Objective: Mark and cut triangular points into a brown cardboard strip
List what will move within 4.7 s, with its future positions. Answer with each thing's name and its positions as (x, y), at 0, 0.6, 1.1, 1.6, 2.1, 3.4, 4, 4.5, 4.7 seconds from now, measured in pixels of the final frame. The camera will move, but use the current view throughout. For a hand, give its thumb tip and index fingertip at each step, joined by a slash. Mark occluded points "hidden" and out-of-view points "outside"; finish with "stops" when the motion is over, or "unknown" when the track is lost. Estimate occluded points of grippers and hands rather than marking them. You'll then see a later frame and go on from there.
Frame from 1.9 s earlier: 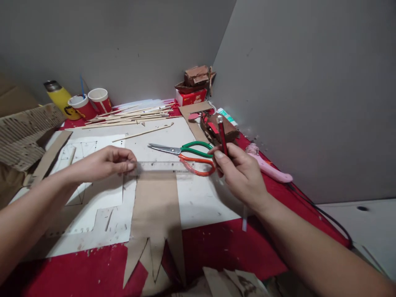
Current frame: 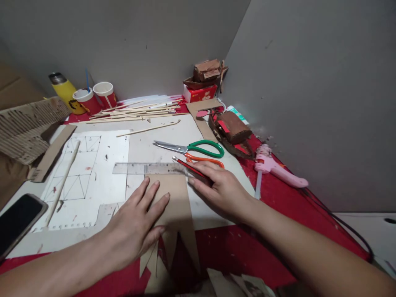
clear plastic ruler: (149, 168) (149, 168) (149, 168) (149, 168) (149, 168) (149, 168) (156, 164) (158, 163) (161, 163)
red pencil: (195, 171) (196, 172) (186, 194) (181, 193) (184, 195) (190, 194) (195, 172) (203, 158) (202, 158)
brown cardboard strip with points: (173, 210) (171, 208) (174, 236) (167, 232) (163, 234) (156, 239) (167, 212) (165, 205) (165, 205)
triangular cardboard scrap: (160, 276) (153, 271) (148, 267) outside outside hidden hidden hidden hidden
left hand: (160, 224)/(169, 197) (168, 296)/(181, 276) outside (138, 296)/(137, 273) outside (72, 296)/outside (147, 188)/(148, 169) (150, 172)/(154, 161) (151, 173)/(157, 158)
right hand: (192, 177)/(184, 164) (191, 184)/(185, 166) (184, 211)/(174, 188) (181, 208)/(173, 188) (184, 206)/(174, 190) (189, 202)/(180, 189) (200, 177)/(188, 172) (203, 161)/(201, 149) (204, 159)/(201, 153)

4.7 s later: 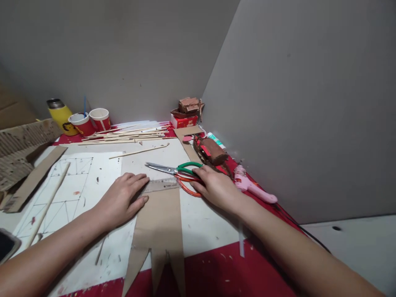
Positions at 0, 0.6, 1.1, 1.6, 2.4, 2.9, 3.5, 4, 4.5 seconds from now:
clear plastic ruler: (155, 186) (151, 191) (151, 192) (153, 192) (156, 194) (152, 198) (154, 199) stops
red pencil: (191, 180) (192, 176) (200, 169) (190, 215) (181, 233) (179, 239) (174, 246) stops
brown cardboard strip with points: (158, 229) (158, 229) (158, 229) (158, 229) (171, 224) (166, 223) (167, 230) (166, 233) (166, 234)
green and orange scissors: (180, 173) (185, 166) (193, 162) (199, 165) stops
left hand: (145, 195)/(151, 180) (146, 204)/(149, 192) (146, 205)/(149, 191) (144, 199)/(150, 191) (136, 204)/(148, 194) (132, 207)/(148, 200) (129, 211)/(147, 202) (132, 212)/(148, 202) (132, 214)/(150, 203)
right hand: (193, 180)/(190, 175) (194, 179)/(194, 174) (200, 172)/(202, 171) (192, 211)/(180, 199) (194, 228)/(174, 208) (193, 231)/(174, 211) (194, 238)/(174, 214) (191, 241)/(173, 217) (190, 239)/(173, 217)

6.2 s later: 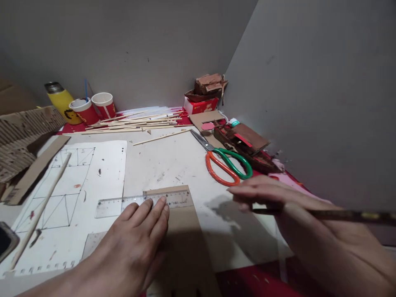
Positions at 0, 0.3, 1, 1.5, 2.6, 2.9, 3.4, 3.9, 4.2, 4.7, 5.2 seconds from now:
clear plastic ruler: (142, 203) (141, 202) (141, 204) (140, 204) (141, 204) (140, 205) (157, 201) (155, 199) (154, 209) (168, 198) (173, 195)
red pencil: (328, 215) (268, 167) (195, 165) (192, 167) (202, 169) (268, 192) (263, 264) (249, 267) (249, 267) (232, 257) (239, 238)
left hand: (162, 241)/(171, 212) (159, 239)/(172, 210) (159, 241)/(173, 211) (162, 241)/(171, 211) (163, 241)/(173, 211) (159, 232)/(168, 205) (146, 210)/(150, 194) (144, 209)/(150, 197) (144, 214)/(153, 208) (156, 205)/(162, 194) (156, 206)/(169, 193)
right hand: (265, 198)/(230, 194) (227, 161)/(208, 186) (168, 183)/(175, 186) (167, 182)/(173, 188) (171, 180)/(174, 187) (205, 190)/(199, 190) (205, 234)/(192, 233) (206, 249)/(190, 239) (205, 248)/(191, 242) (203, 248)/(189, 240) (207, 217)/(197, 206)

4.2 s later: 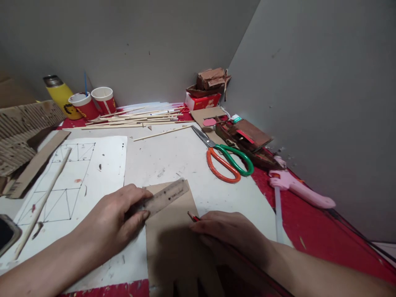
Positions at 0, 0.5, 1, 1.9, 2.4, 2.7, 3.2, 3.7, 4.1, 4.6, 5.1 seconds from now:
clear plastic ruler: (153, 204) (168, 193) (173, 190) (149, 192) (170, 192) (170, 192) (169, 192) (168, 192) (168, 192) (161, 177) (143, 187)
red pencil: (247, 260) (231, 251) (238, 232) (193, 227) (192, 226) (191, 226) (190, 225) (190, 225) (190, 225) (193, 222) (262, 227)
left hand: (143, 209)/(152, 203) (156, 200)/(162, 189) (156, 200)/(169, 188) (163, 219)/(177, 200) (148, 199)/(170, 194) (148, 199)/(169, 193) (151, 200)/(168, 191) (150, 199)/(167, 190) (150, 200)/(167, 190) (149, 195)/(164, 186) (141, 169)/(127, 137)
right hand: (204, 242)/(190, 236) (202, 242)/(188, 234) (206, 211)/(197, 201) (200, 249)/(180, 233) (200, 252)/(179, 234) (200, 248)/(179, 235) (201, 246)/(179, 233) (201, 245)/(180, 235) (200, 246)/(179, 234) (200, 249)/(182, 233) (221, 207)/(205, 210)

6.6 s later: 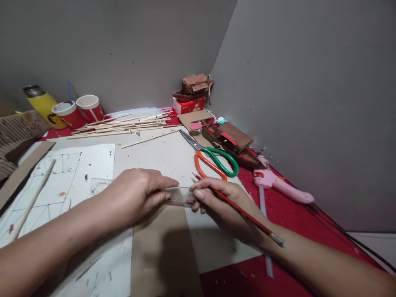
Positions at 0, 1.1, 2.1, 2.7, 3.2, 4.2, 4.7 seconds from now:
clear plastic ruler: (173, 196) (164, 184) (166, 183) stops
red pencil: (238, 209) (245, 207) (257, 203) (219, 193) (216, 199) (216, 199) (214, 196)
left hand: (168, 191)/(180, 190) (161, 183)/(166, 178) (161, 183)/(167, 177) (161, 184)/(168, 179) (161, 185)/(167, 180) (161, 185)/(166, 183) (161, 185)/(165, 184)
right hand: (193, 191)/(191, 195) (200, 183)/(195, 185) (224, 173)/(199, 173) (172, 196)/(178, 196) (171, 196)/(173, 199) (173, 195)/(174, 201) (173, 195)/(175, 201)

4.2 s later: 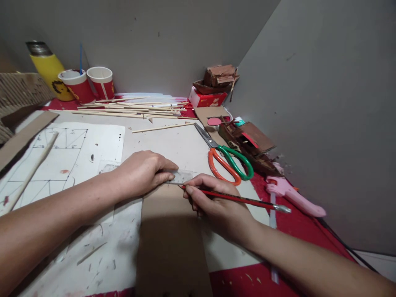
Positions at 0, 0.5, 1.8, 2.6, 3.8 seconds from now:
clear plastic ruler: (178, 177) (178, 177) (171, 163) (144, 175) (140, 178)
red pencil: (235, 198) (234, 195) (272, 205) (254, 229) (246, 244)
left hand: (171, 176)/(176, 174) (171, 176)/(175, 176) (169, 162)/(175, 157) (140, 175)/(146, 172) (138, 182)/(139, 178)
right hand: (185, 188)/(185, 194) (186, 188)/(187, 195) (201, 191)/(198, 190) (180, 218)/(178, 216) (171, 234)/(170, 231)

